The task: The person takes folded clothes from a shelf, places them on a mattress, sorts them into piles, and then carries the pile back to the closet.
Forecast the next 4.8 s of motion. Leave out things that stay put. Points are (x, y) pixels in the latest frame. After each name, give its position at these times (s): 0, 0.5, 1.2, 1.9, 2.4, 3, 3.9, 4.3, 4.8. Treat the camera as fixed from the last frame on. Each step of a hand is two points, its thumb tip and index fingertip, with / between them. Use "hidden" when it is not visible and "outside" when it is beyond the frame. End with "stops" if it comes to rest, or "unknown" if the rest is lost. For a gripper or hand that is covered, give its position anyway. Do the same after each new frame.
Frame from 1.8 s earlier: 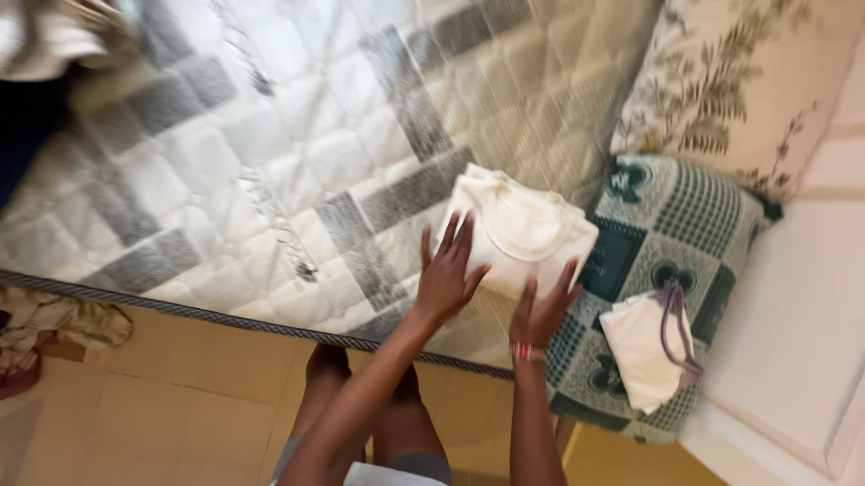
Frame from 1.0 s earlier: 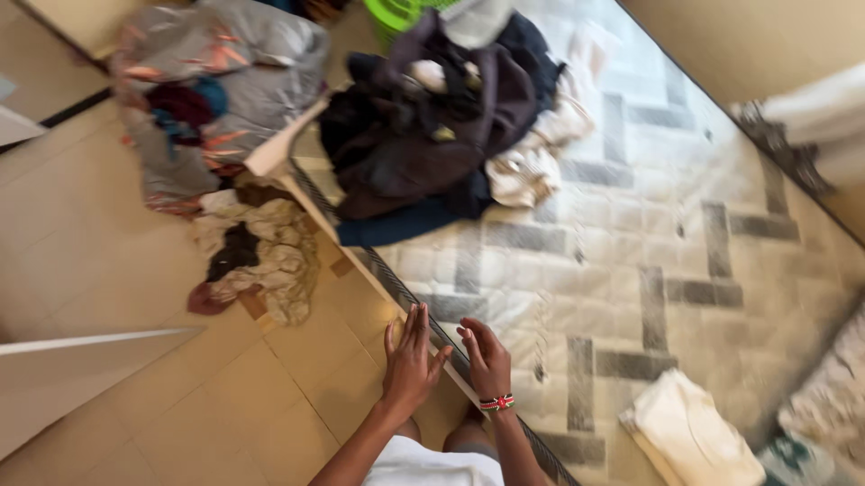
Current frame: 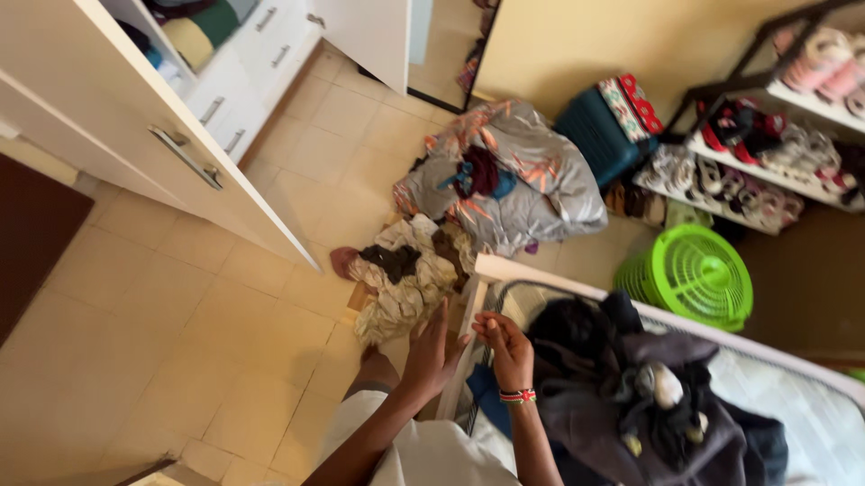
left hand: (468, 339)/(441, 300) (396, 138)/(382, 120) outside outside outside outside outside outside outside
right hand: (493, 324)/(484, 315) (427, 157)/(421, 155) outside outside outside outside outside outside outside

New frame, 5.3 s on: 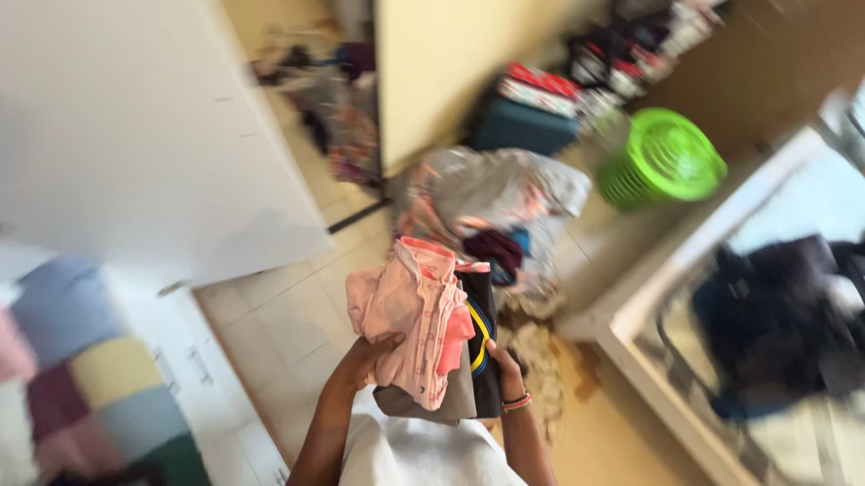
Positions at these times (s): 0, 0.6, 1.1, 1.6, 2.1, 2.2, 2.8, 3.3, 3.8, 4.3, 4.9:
folded pink buttoned garment: (408, 320) (666, 328) (827, 382) outside outside outside outside outside outside (820, 434) (822, 467)
folded gray-brown top: (439, 396) (636, 394) (790, 419) outside outside outside outside outside outside outside outside
black jersey with yellow and blue trim: (480, 337) (679, 404) (810, 465) outside outside outside outside outside stops
folded red and white plaid cloth: (472, 267) (709, 358) (845, 444) outside outside outside outside outside stops
left hand: (398, 338)/(403, 332) (606, 329)/(598, 327) (752, 371)/(732, 374) outside outside outside outside outside outside (854, 450)/(851, 435) outside
right hand: (491, 344)/(469, 338) (643, 413)/(625, 389) (764, 470)/(745, 441) outside outside outside outside outside outside outside outside

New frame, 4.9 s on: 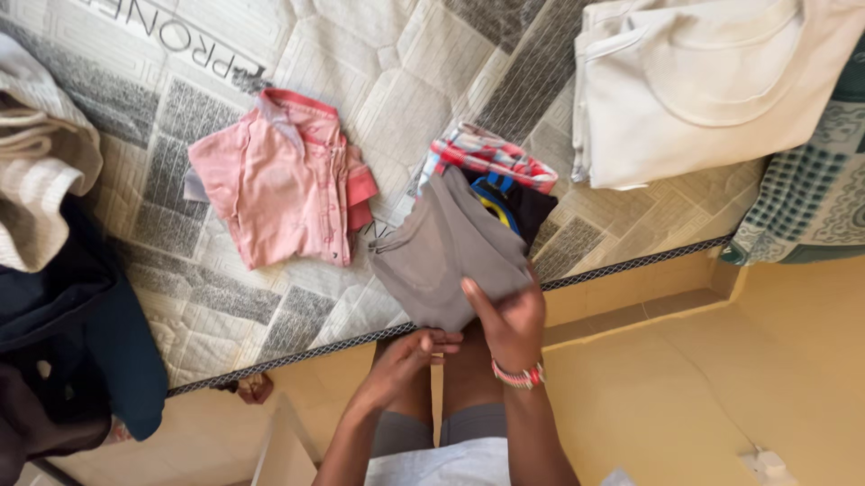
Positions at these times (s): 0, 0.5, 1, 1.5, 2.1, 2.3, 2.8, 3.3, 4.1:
folded gray-brown top: (449, 254) (626, 346) (802, 237) (800, 203) outside outside outside stops
black jersey with yellow and blue trim: (511, 209) (511, 209) (511, 209) (511, 209) (511, 209) (511, 209) (511, 209) (528, 275) (544, 269)
left hand: (432, 337)/(453, 339) (587, 383)/(576, 352) (740, 276)/(711, 251) (758, 244)/(720, 233) outside outside (639, 328)/(627, 321) (510, 331)/(486, 319) (509, 319)/(482, 316)
right hand: (470, 286)/(489, 255) (682, 402)/(683, 353) (863, 268)/outside outside outside outside (770, 301)/(746, 286) (584, 250)/(606, 218) (617, 245)/(631, 214)

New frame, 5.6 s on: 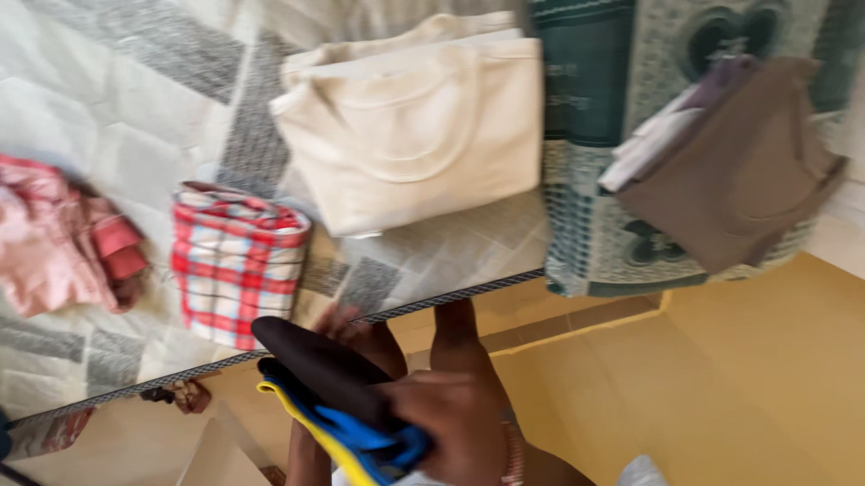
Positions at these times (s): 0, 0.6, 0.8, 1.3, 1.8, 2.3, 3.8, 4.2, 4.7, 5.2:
stack of folded cream-white shirts: (416, 128) (416, 128) (416, 128) (416, 128) (416, 128) (416, 128) (445, 48) (427, 99) (265, 240) (262, 221)
black jersey with yellow and blue trim: (338, 405) (779, 149) (778, 135) (746, 93) (762, 138) stops
folded red and white plaid cloth: (239, 263) (239, 263) (239, 263) (239, 263) (239, 263) (247, 225) (216, 231) stops
left hand: (300, 362)/(326, 308) (739, 113)/(705, 95) (724, 100)/(688, 77) (739, 170)/(740, 95) (334, 296)/(279, 277) (241, 282)/(245, 272) (357, 90)/(364, 68) (337, 153)/(329, 126) (208, 271)/(206, 258) (216, 250)/(187, 233)
right hand: (405, 440)/(402, 410) (839, 191)/(864, 174) (840, 175)/outside (737, 158)/(820, 104) (396, 300)/(407, 248) (247, 208)/(276, 154) (554, 50)/(558, 26) (541, 139)/(553, 86) (334, 261)/(350, 230) (305, 230)/(333, 183)

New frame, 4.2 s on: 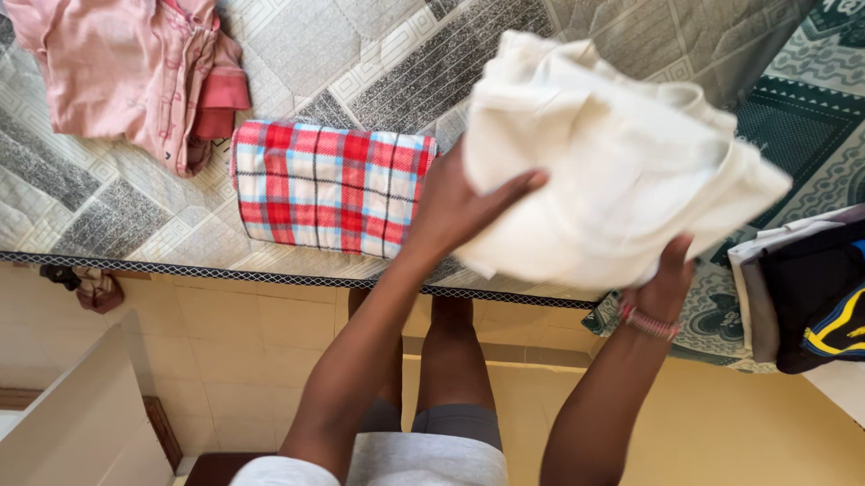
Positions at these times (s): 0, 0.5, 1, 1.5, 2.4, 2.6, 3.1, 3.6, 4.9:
stack of folded cream-white shirts: (608, 169) (347, 214) (351, 194) (359, 204) (601, 145) (600, 143) (600, 143) (600, 143) hidden
left hand: (540, 182)/(507, 149) (279, 222)/(269, 206) (286, 202)/(246, 168) (286, 211)/(282, 188) (537, 137)/(489, 94) (473, 154)/(432, 109) (222, 401)/(238, 368) outside outside
right hand: (685, 243)/(677, 200) (413, 263)/(431, 239) (411, 225)/(447, 192) (423, 229)/(459, 182) (672, 201)/(675, 175) (711, 244)/(710, 210) (460, 447)/(451, 421) outside outside

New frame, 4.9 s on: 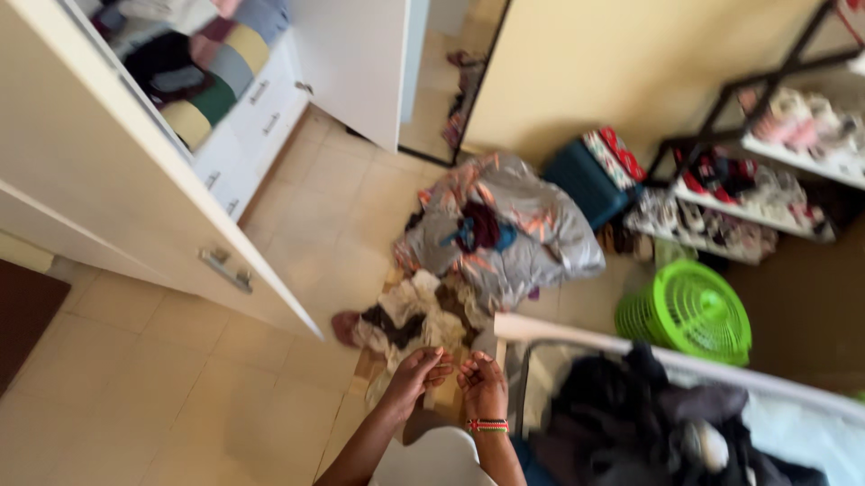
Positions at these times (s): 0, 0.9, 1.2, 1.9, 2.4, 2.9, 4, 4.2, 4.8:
folded white cloth with gray and blue pattern: hidden outside outside outside outside outside (83, 86) (88, 89) (188, 53)
left hand: (437, 350)/(445, 354) (305, 83)/(319, 91) (245, 15)/(258, 22) outside outside outside outside outside outside
right hand: (482, 355)/(478, 354) (359, 126)/(353, 128) (320, 49)/(315, 53) outside outside outside outside outside outside

